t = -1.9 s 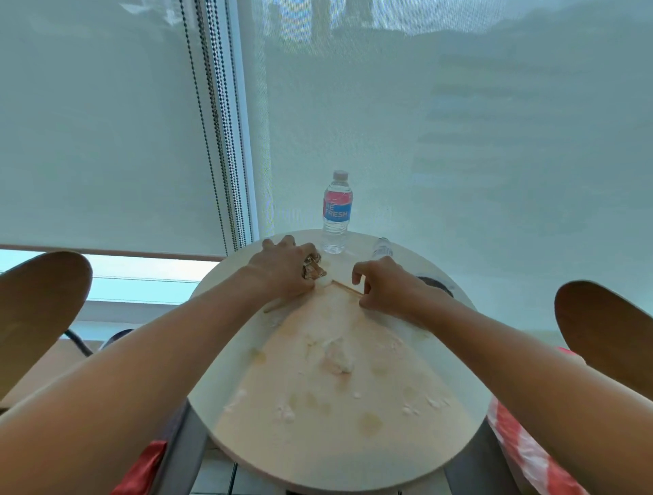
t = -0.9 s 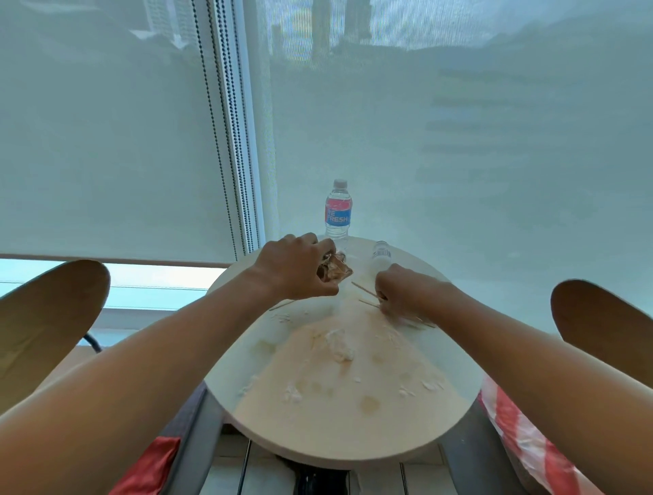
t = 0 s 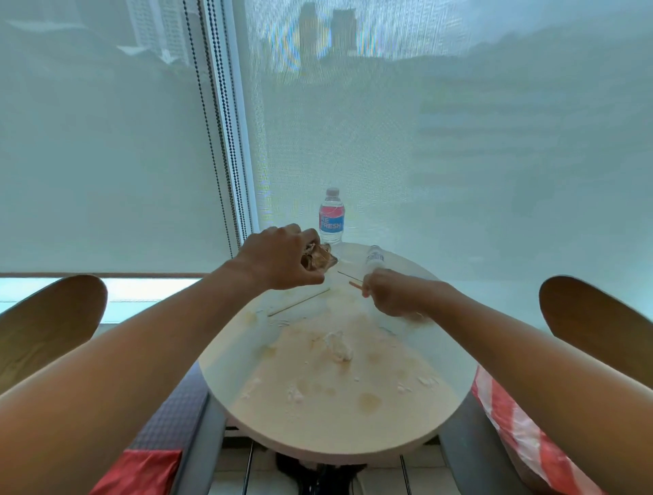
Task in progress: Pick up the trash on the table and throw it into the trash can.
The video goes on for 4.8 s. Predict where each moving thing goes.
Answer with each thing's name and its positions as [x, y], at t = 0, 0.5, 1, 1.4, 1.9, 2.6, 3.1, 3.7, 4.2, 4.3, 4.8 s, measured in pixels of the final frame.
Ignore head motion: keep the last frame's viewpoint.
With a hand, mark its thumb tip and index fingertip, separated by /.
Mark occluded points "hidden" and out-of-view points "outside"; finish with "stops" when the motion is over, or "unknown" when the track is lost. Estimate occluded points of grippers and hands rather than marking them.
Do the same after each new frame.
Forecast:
crumpled brown paper: [318, 257] [341, 259] [474, 274] [589, 323] [590, 366] [561, 385] stops
wooden stick: [351, 277] [379, 276] [519, 301] [596, 353] hidden hidden hidden hidden hidden hidden hidden
left hand: [327, 272]/[318, 238] [345, 277]/[341, 241] [469, 290]/[467, 262] [587, 340]/[566, 314] [592, 380]/[583, 354] [588, 359]/[587, 342] [591, 315]/[584, 291] [469, 284]/[460, 261] [348, 289]/[345, 269] [332, 289]/[330, 272] [306, 296]/[301, 298]
right hand: [381, 294]/[368, 295] [379, 288]/[393, 296] [532, 310]/[538, 333] [605, 374]/[622, 391] [608, 402]/[603, 404] [582, 385]/[588, 380] [595, 337]/[594, 317] [488, 303]/[480, 275] [380, 293]/[384, 267] [371, 291]/[376, 264] [365, 264]/[375, 247]

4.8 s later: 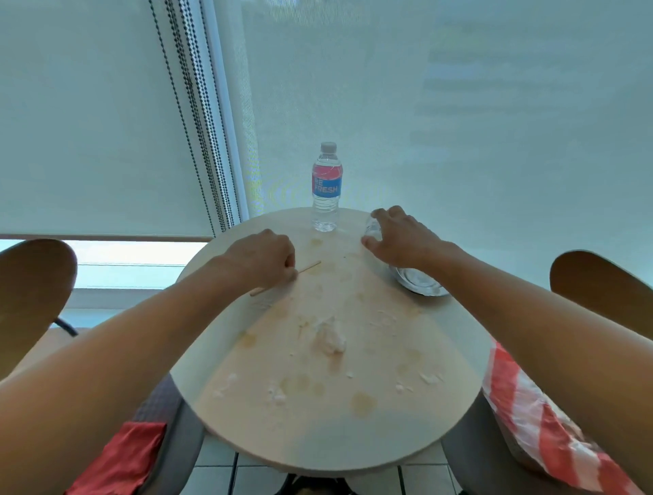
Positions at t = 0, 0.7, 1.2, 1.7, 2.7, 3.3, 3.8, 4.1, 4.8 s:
wooden stick: [287, 278] [311, 247] [334, 233] [348, 309] [585, 324] outside hidden hidden hidden
small white plastic bottle: [373, 228] [367, 225] [376, 214] [376, 242] [498, 265] [639, 348] [631, 403] [585, 428] [585, 428]
left hand: [294, 272]/[289, 275] [303, 254]/[291, 250] [329, 237]/[312, 245] [352, 350]/[335, 311] [473, 284]/[449, 298] [599, 314]/[576, 323] [590, 347]/[598, 350] [593, 361]/[587, 364] [624, 348]/[621, 333]
right hand: [364, 237]/[375, 216] [367, 230]/[374, 211] [382, 217]/[387, 222] [362, 263]/[387, 238] [501, 286]/[512, 266] [640, 363]/outside [632, 405]/outside [614, 410]/[628, 415] [627, 389]/[640, 377]

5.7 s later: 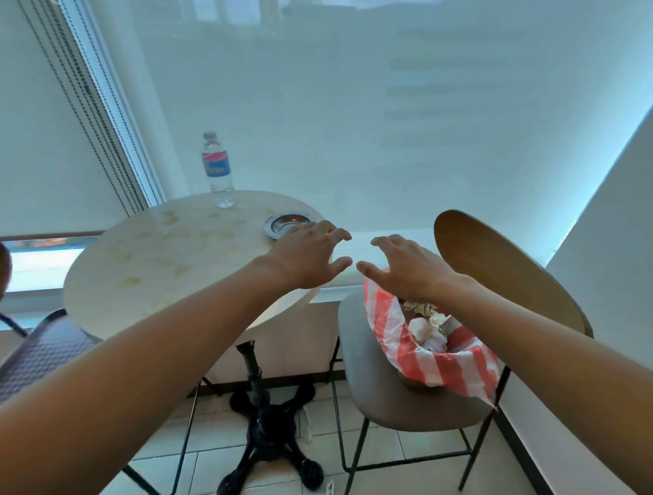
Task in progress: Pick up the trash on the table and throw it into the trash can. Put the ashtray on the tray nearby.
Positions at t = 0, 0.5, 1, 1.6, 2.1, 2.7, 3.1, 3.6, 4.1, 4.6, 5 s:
round metal ashtray: [290, 226] [290, 226] [290, 226] [290, 226] [289, 227] [266, 223] [204, 227] [65, 252] outside outside outside
left hand: [351, 257]/[347, 234] [254, 252]/[256, 225] [213, 251]/[215, 231] [259, 227]/[252, 219] [256, 224]/[263, 230] [231, 220]/[240, 225] [162, 224]/[174, 229] [3, 248]/[28, 258] outside outside outside
right hand: [359, 261]/[374, 237] [267, 255]/[291, 230] [236, 248]/[264, 226] [303, 229]/[306, 221] [320, 221]/[313, 217] [300, 216]/[290, 211] [243, 222]/[229, 220] [118, 249]/[103, 249] [15, 287]/[18, 288] outside [17, 338]/[11, 335]

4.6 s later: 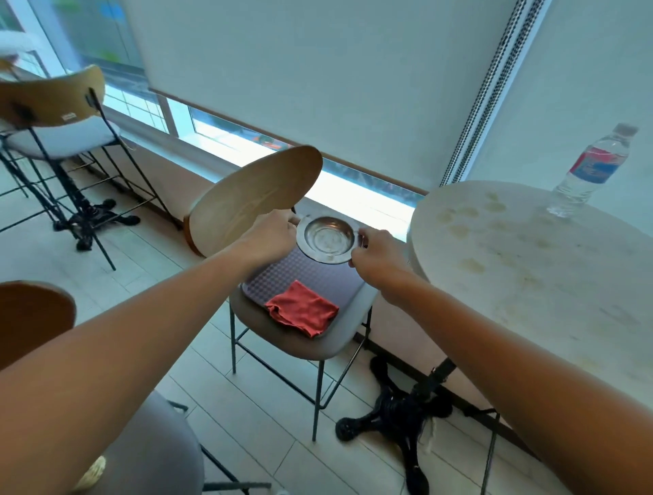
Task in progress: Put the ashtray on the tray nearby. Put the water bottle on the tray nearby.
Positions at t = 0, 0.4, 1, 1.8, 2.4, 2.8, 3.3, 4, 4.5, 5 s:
round metal ashtray: [329, 238] [323, 244] [334, 260] [341, 268] stops
left hand: [292, 221]/[303, 221] [294, 228]/[300, 231] [312, 250]/[320, 248] [323, 260]/[326, 258] [319, 257]/[321, 256] [324, 244]/[323, 239] [360, 202]/[357, 188] [480, 196]/[474, 177] [484, 183]/[483, 172] [546, 167]/[542, 156]
right hand: [363, 255]/[354, 251] [350, 257]/[341, 249] [348, 268]/[348, 263] [356, 275]/[359, 268] [350, 275]/[355, 268] [345, 250]/[360, 246] [393, 223]/[413, 194] [533, 242]/[555, 210] [540, 210]/[573, 196] [564, 206]/[600, 201]

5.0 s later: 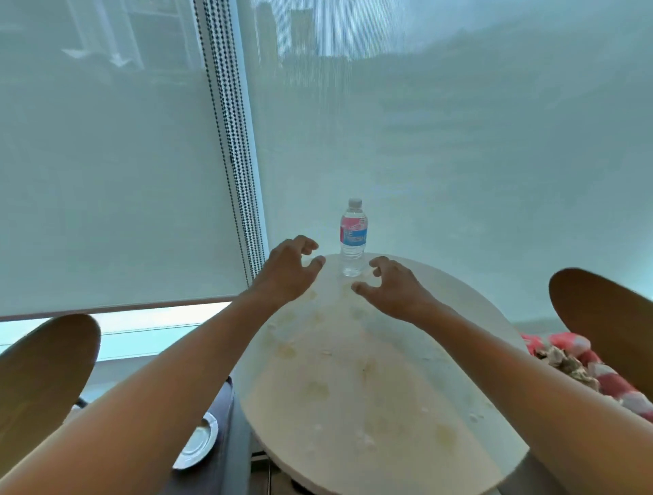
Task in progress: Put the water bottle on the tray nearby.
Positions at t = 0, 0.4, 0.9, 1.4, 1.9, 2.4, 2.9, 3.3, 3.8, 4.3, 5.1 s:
water bottle with pink and blue label: [353, 237] [353, 237] [354, 237] [349, 236] [311, 242] [179, 288] [87, 360] [76, 412] [110, 429] [122, 433] [122, 439]
left hand: [322, 258]/[315, 247] [359, 237]/[341, 222] [368, 237]/[346, 229] [364, 236]/[343, 227] [326, 244]/[303, 232] [187, 299]/[166, 279] [86, 376]/[71, 355] [73, 425]/[60, 402] [110, 436]/[97, 419] [124, 443]/[110, 424] [113, 481]/[107, 478]
right hand: [353, 284]/[372, 263] [354, 270]/[373, 246] [349, 273]/[359, 253] [346, 272]/[354, 249] [305, 292]/[318, 262] [177, 356]/[209, 317] [79, 433]/[121, 381] [68, 472]/[104, 419] [100, 473]/[130, 436] [118, 467]/[138, 439] [135, 489]/[135, 465]

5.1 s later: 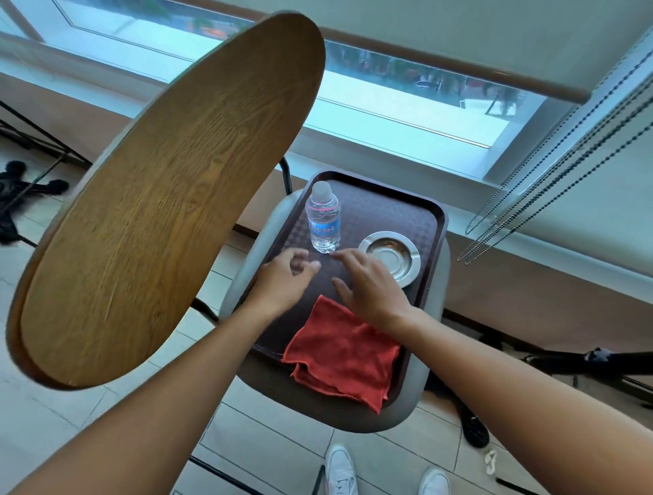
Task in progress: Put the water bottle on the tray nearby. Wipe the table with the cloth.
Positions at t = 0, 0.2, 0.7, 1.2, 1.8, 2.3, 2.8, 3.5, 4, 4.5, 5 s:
red cloth: [342, 353] [342, 353] [342, 358] [345, 346] [528, 283] hidden hidden hidden outside outside outside
left hand: [318, 264]/[308, 256] [317, 303]/[309, 308] [326, 326]/[319, 351] [344, 302]/[360, 312] outside unknown
right hand: [336, 283]/[336, 259] [328, 317]/[325, 297] [341, 354]/[332, 324] [347, 346]/[352, 296] [491, 377]/outside unknown

